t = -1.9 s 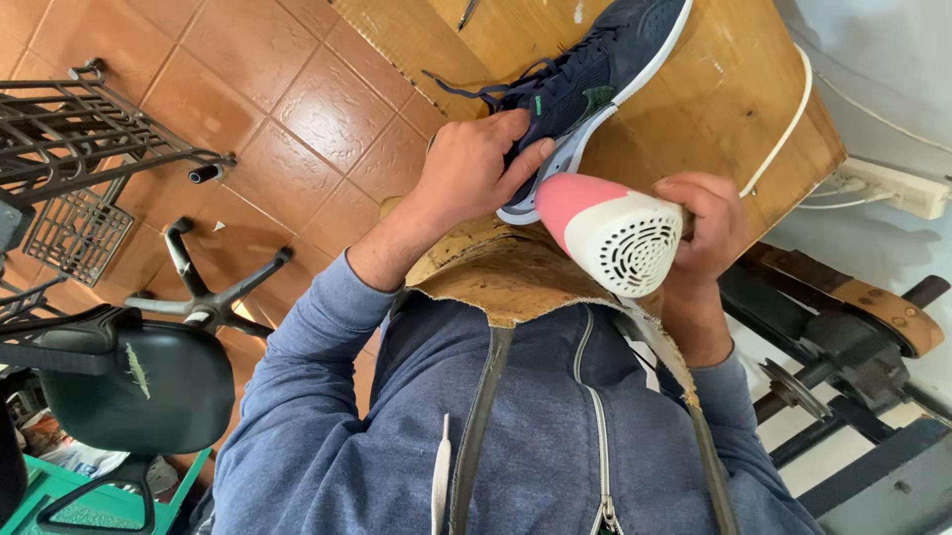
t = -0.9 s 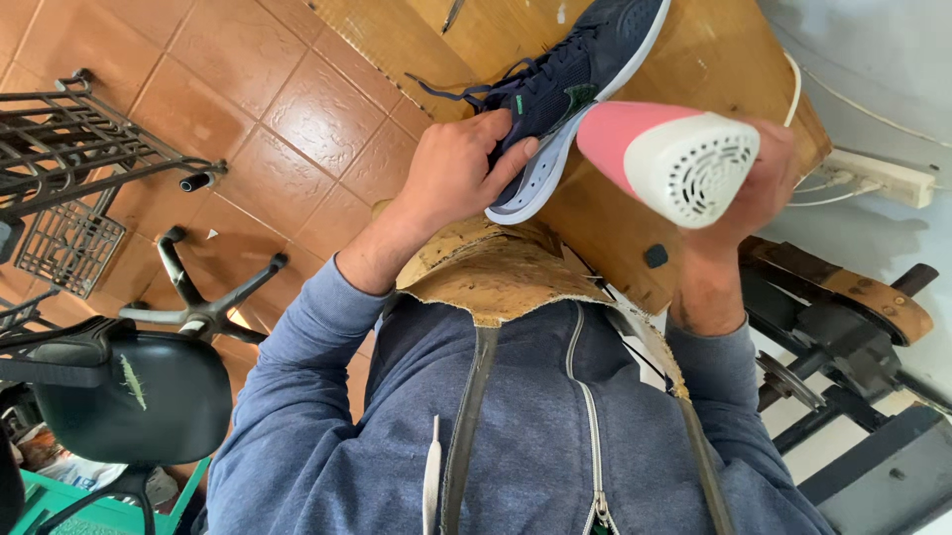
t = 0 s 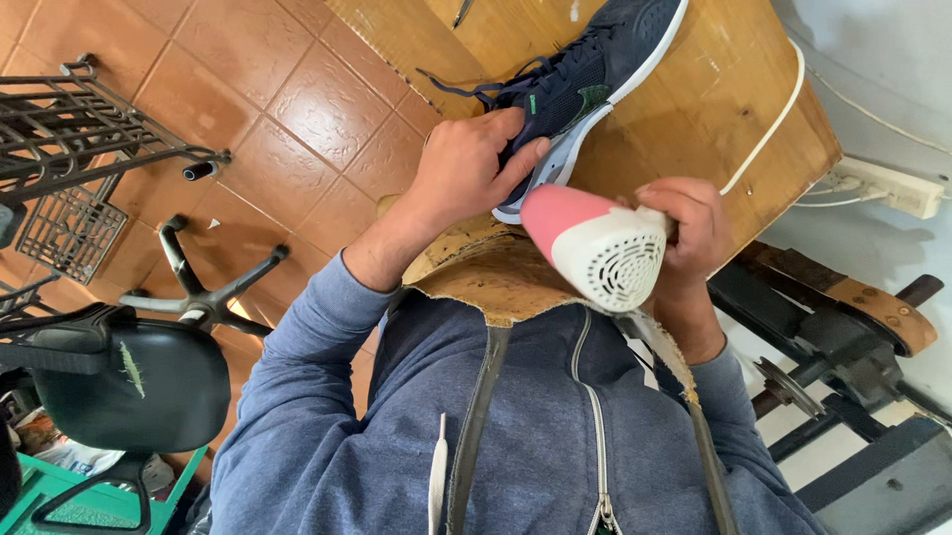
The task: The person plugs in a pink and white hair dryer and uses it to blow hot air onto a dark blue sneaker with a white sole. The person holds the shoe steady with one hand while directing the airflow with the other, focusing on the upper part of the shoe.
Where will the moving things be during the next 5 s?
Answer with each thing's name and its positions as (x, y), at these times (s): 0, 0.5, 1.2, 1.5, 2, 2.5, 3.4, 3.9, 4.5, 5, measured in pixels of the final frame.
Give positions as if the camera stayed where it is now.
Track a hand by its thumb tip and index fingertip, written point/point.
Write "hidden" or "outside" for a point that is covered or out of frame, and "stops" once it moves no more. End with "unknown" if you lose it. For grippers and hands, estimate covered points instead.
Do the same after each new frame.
pink and white hair dryer: (598, 245) (619, 230) (712, 141) (729, 138) (631, 195) (594, 245) (590, 252) (585, 253) (691, 155) (708, 144)
right hand: (617, 189)/(648, 196) (645, 183)/(664, 181) (667, 158)/(804, 132) (739, 139)/(820, 119) (673, 175)/(687, 160) (610, 190)/(640, 192) (604, 201)/(634, 198) (616, 202)/(623, 198) (700, 153)/(764, 128) (699, 161)/(772, 137)

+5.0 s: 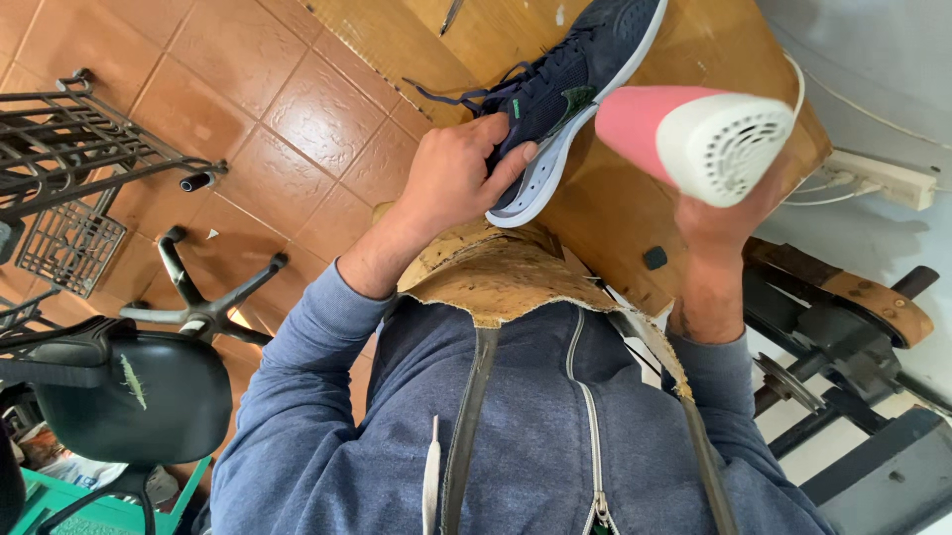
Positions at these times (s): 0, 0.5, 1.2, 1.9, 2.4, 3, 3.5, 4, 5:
pink and white hair dryer: (696, 141) (674, 148) (600, 228) (613, 217) (707, 138) (635, 188) (590, 236) (655, 158) (646, 95)
dark blue sneaker with white sole: (562, 97) (563, 96) (564, 97) (564, 96) (563, 95) (564, 94) (564, 94) (557, 89) (563, 75)
left hand: (531, 149)/(492, 155) (531, 146)/(492, 155) (534, 150)/(503, 151) (535, 145)/(506, 147) (529, 148)/(493, 154) (533, 146)/(500, 149) (534, 148)/(501, 149) (520, 131)/(484, 150) (514, 129)/(489, 157)
right hand: (688, 158)/(759, 132) (668, 164)/(758, 131) (636, 185)/(643, 183) (661, 175)/(657, 172) (719, 145)/(801, 124) (684, 160)/(692, 150) (619, 190)/(625, 176) (663, 183)/(706, 149) (598, 167)/(604, 107)

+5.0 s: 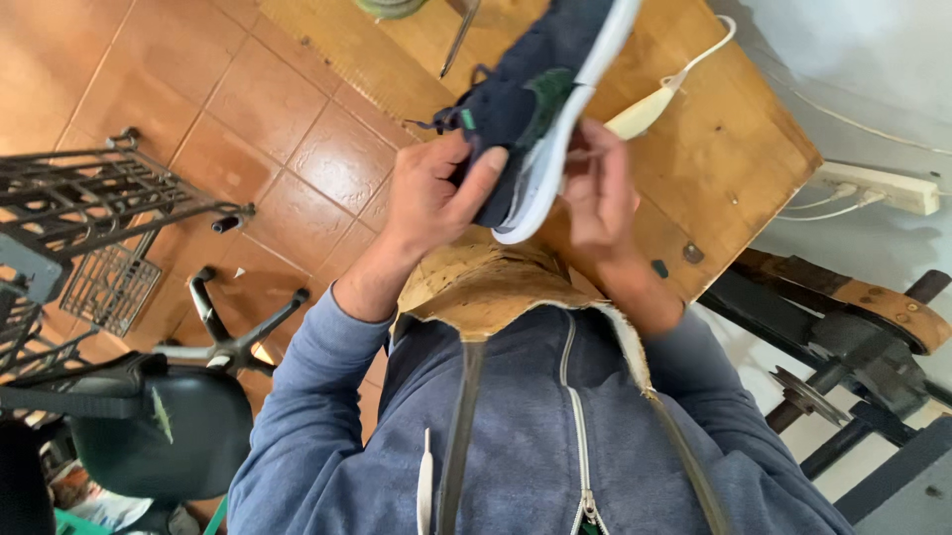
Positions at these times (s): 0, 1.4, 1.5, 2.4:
dark blue sneaker with white sole: (538, 104) (538, 105) (536, 104) (519, 86)
left hand: (499, 152)/(479, 178) (507, 166)/(458, 191) (510, 163)/(465, 190) (534, 144)/(497, 126)
right hand: (576, 181)/(578, 129) (554, 198)/(559, 132) (558, 199)/(561, 135) (575, 146)/(556, 129)

